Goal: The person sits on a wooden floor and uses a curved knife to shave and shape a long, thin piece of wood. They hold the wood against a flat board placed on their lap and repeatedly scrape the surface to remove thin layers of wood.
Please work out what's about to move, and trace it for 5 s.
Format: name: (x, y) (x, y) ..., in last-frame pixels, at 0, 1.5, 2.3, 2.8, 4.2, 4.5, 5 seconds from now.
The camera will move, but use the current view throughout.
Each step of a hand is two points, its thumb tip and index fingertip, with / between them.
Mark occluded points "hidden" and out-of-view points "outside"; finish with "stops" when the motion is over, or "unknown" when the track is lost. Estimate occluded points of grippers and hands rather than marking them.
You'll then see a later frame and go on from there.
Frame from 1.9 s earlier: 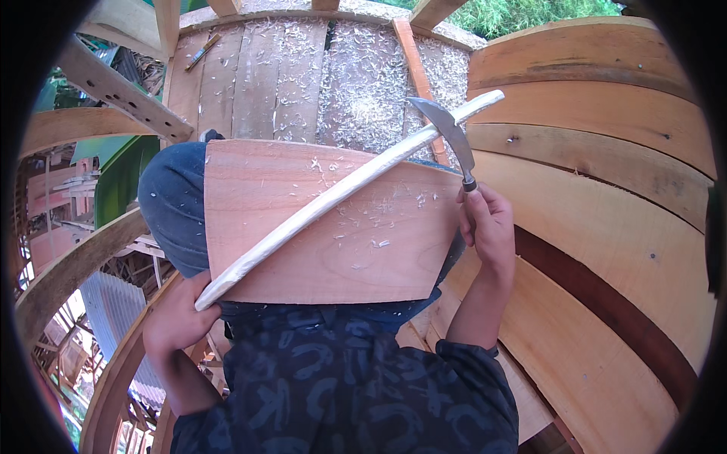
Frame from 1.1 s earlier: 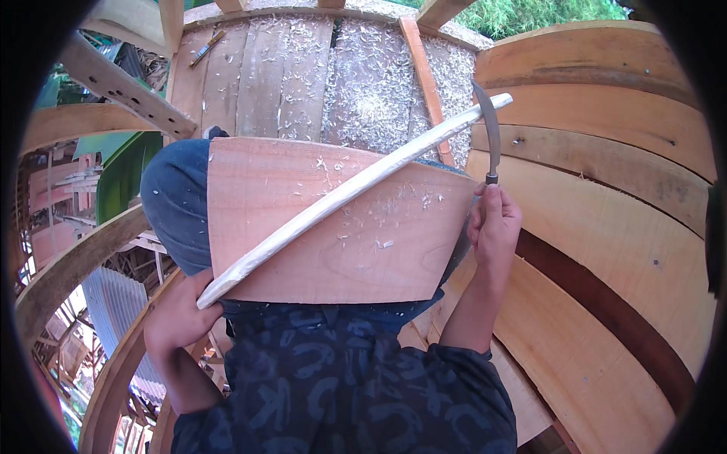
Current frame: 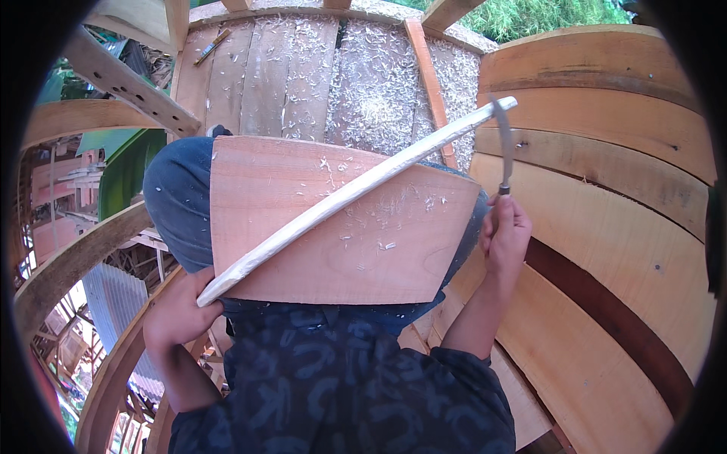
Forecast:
long pale wooden stick: (349, 193) (357, 193) (361, 184) (359, 186) (352, 177) (345, 183) (347, 185)
curved knife: (507, 153) (376, 212) (375, 204) (357, 228) (376, 203) (443, 179) (369, 215)
left hand: (214, 305)/(225, 276) (265, 296)/(231, 278) (276, 296)/(231, 276) (273, 296)/(229, 278) (263, 307)/(231, 285) stops
right hand: (502, 191)/(487, 203) (393, 257)/(410, 241) (400, 239)/(424, 247) (384, 260)/(405, 261) (403, 234)/(425, 242) (446, 221)/(462, 235) (402, 240)/(426, 245)

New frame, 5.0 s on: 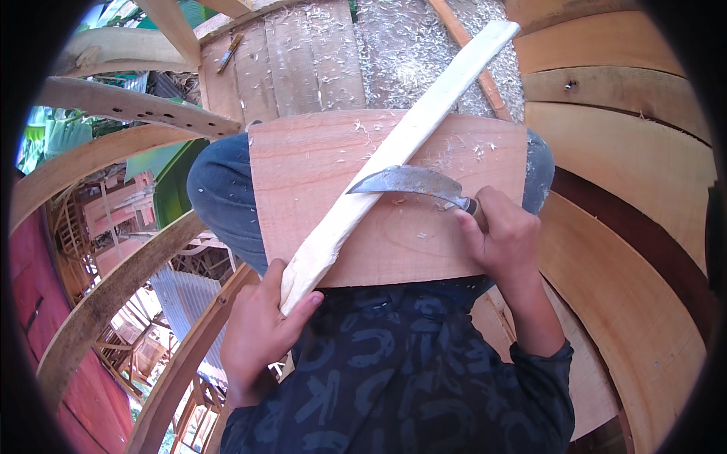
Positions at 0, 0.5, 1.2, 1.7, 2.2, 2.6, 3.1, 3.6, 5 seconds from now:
long pale wooden stick: (393, 154) (392, 158) (392, 162) (394, 165) (393, 159) (388, 170) (390, 165) (402, 155) (403, 159)
curved knife: (423, 183) (413, 193) (418, 193) (510, 135) (433, 177) (549, 122) (407, 208) (418, 197) (420, 204)
left hand: (320, 295)/(291, 277) (317, 299)/(290, 280) (321, 299)/(287, 281) (323, 299)/(290, 283) (320, 298)/(292, 282) (318, 302)/(293, 286) (318, 288)/(276, 273) (339, 278)/(292, 267) (346, 284)/(303, 269)
right hand: (461, 204)/(487, 208) (455, 220)/(482, 223) (453, 224)/(483, 224) (525, 185)/(541, 201) (461, 209)/(489, 214) (543, 167)/(553, 187) (435, 239)/(465, 244) (450, 219)/(480, 233) (446, 232)/(478, 237)

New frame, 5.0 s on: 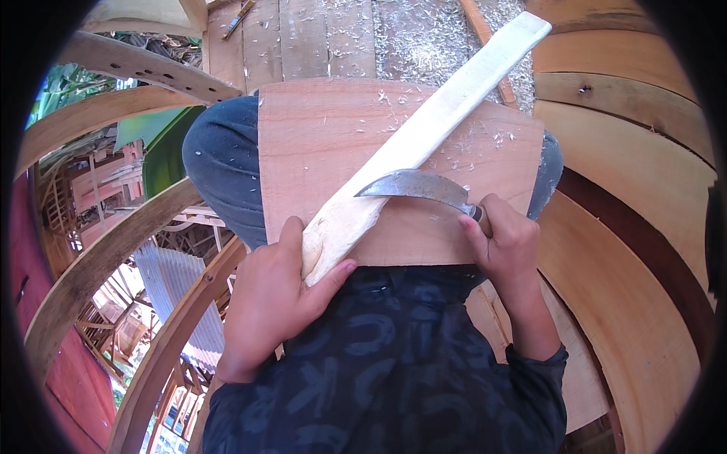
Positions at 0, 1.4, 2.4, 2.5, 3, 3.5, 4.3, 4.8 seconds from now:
curved knife: (429, 186) (430, 161) (554, 113) (553, 116) (438, 168) (478, 143) (544, 123) (443, 174)
left hand: (351, 264)/(302, 246) (331, 267)/(311, 248) (330, 267)/(310, 254) (333, 268)/(311, 254) (327, 256)/(277, 232) (333, 250)/(288, 232) (335, 257)/(291, 233) (334, 257)/(291, 235)
right hand: (454, 217)/(486, 224) (456, 195)/(490, 205) (540, 150)/(549, 177) (548, 159)/(554, 183) (457, 213)/(476, 213) (491, 180)/(508, 208) (544, 164)/(549, 197) (464, 206)/(491, 222)

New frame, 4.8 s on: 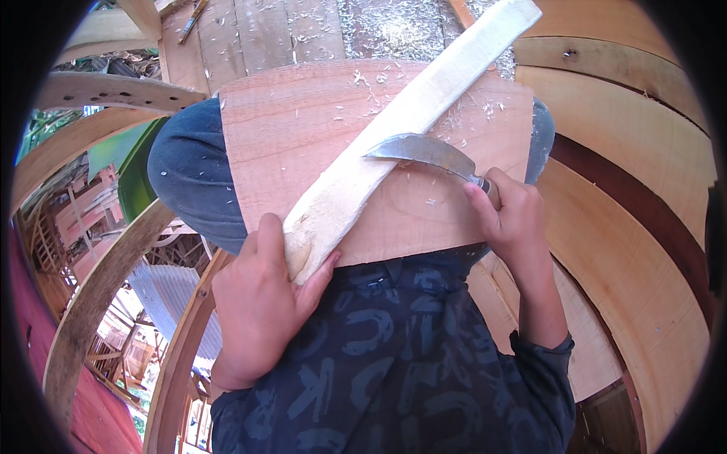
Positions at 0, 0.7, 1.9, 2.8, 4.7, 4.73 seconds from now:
long pale wooden stick: (403, 121) (404, 122) (409, 105) (404, 116) (414, 126) (413, 125)
curved knife: (434, 152) (430, 153) (398, 167) (403, 177) (475, 128) (469, 139)
left hand: (329, 257)/(279, 240) (334, 263)/(283, 243) (326, 252)/(302, 203) (339, 264)/(320, 215) (352, 266)/(322, 227) (353, 266)/(323, 226)
right hand: (461, 185)/(489, 199) (458, 191)/(481, 196) (424, 200)/(446, 198) (421, 203)/(458, 206) (484, 158)/(508, 180) (474, 169)/(501, 188)

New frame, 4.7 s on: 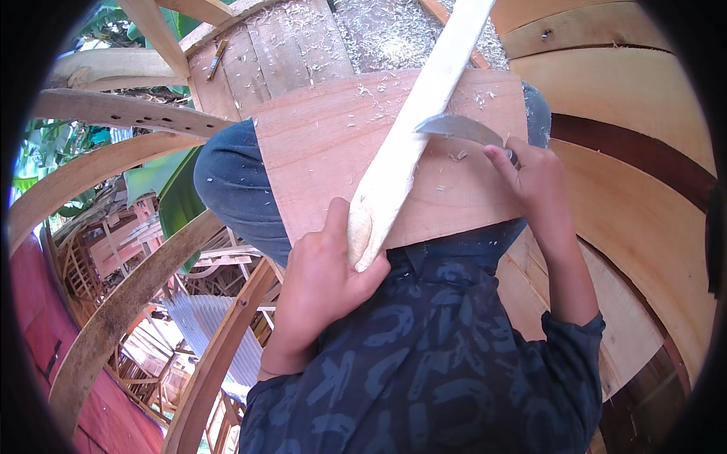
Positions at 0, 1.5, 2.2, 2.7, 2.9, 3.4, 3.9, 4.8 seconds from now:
long pale wooden stick: (413, 123) (416, 123) (414, 111) (388, 95) (383, 98) (391, 110) (402, 124) (417, 121)
curved knife: (468, 129) (523, 60) (525, 63) (463, 101) (432, 111) (401, 157) (407, 203) (414, 225)
left hand: (379, 252)/(349, 219) (379, 256)/(345, 222) (367, 259)/(350, 223) (358, 261)/(375, 236) (367, 259)/(374, 245) (388, 250)/(383, 229) (407, 281)/(408, 225) (398, 287)/(413, 251)
right hand: (476, 154)/(508, 170) (524, 84)/(548, 121) (532, 82)/(549, 119) (488, 130)/(507, 147) (462, 136)/(487, 151) (429, 171)/(462, 180) (430, 214)/(462, 212) (429, 237)/(475, 222)

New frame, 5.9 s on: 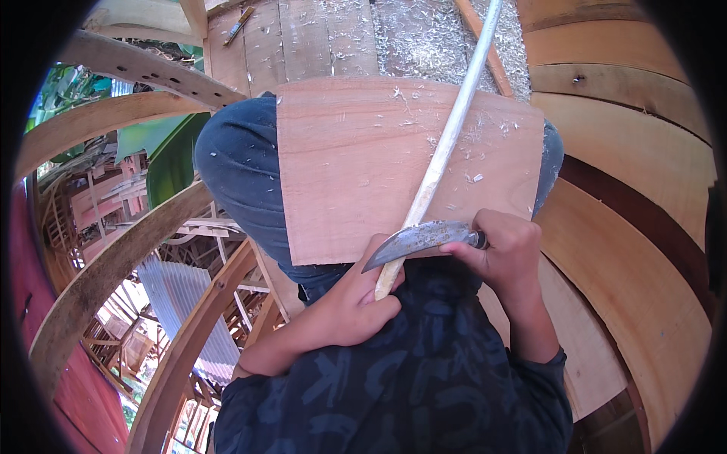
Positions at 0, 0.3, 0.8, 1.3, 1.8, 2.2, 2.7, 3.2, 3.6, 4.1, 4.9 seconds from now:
long pale wooden stick: (444, 148) (446, 154) (450, 158) (451, 153) (452, 157) (452, 154) (447, 164) (453, 167) (450, 168) (445, 175) (448, 176)
curved knife: (429, 235) (520, 132) (423, 248) (442, 230) (540, 175) (441, 228) (438, 241) (443, 236) (567, 150) (445, 225) (559, 161)
left hand: (396, 304)/(411, 266) (385, 314)/(406, 261) (389, 306)/(413, 255) (393, 298)/(407, 243) (384, 311)/(409, 257) (395, 301)/(412, 247) (399, 309)/(415, 261) (399, 313)/(421, 263) (387, 322)/(415, 274) (395, 315)/(420, 259) (389, 324)/(409, 269)
right hand: (437, 249)/(486, 241) (508, 178)/(532, 202) (432, 261)/(478, 252) (448, 242)/(497, 236) (531, 198)/(544, 209) (449, 238)/(498, 231) (455, 244)/(499, 239) (461, 238)/(504, 233) (556, 169)/(561, 198) (471, 211)/(512, 218) (544, 179)/(552, 203)

